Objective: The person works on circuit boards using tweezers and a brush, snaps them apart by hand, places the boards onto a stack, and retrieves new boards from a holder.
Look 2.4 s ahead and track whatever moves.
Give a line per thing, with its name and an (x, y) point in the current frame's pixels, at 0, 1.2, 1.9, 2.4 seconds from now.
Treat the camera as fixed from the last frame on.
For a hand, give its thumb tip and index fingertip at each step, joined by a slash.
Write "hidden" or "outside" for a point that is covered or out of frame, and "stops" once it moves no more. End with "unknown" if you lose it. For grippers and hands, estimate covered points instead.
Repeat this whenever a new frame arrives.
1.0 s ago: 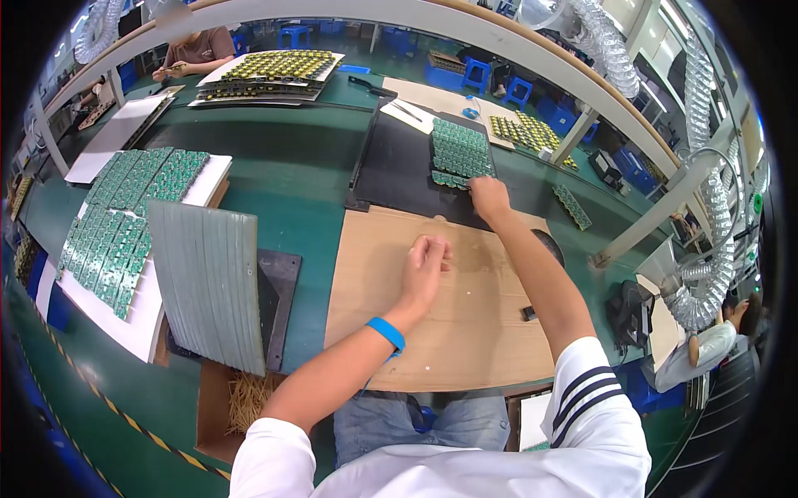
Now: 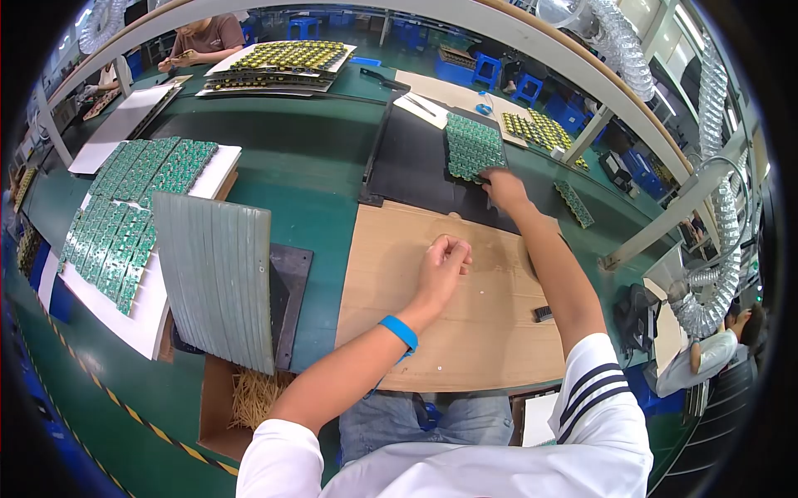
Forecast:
green circuit board strip: (575, 204) (575, 204) (556, 185) (572, 192)
left hand: (463, 242)/(466, 249) (465, 242)/(468, 250) (466, 244)/(467, 253) (478, 253)/(475, 260)
right hand: (485, 186)/(481, 173) (488, 183)/(486, 175) (547, 190)/(557, 195) (554, 205)/(571, 209)

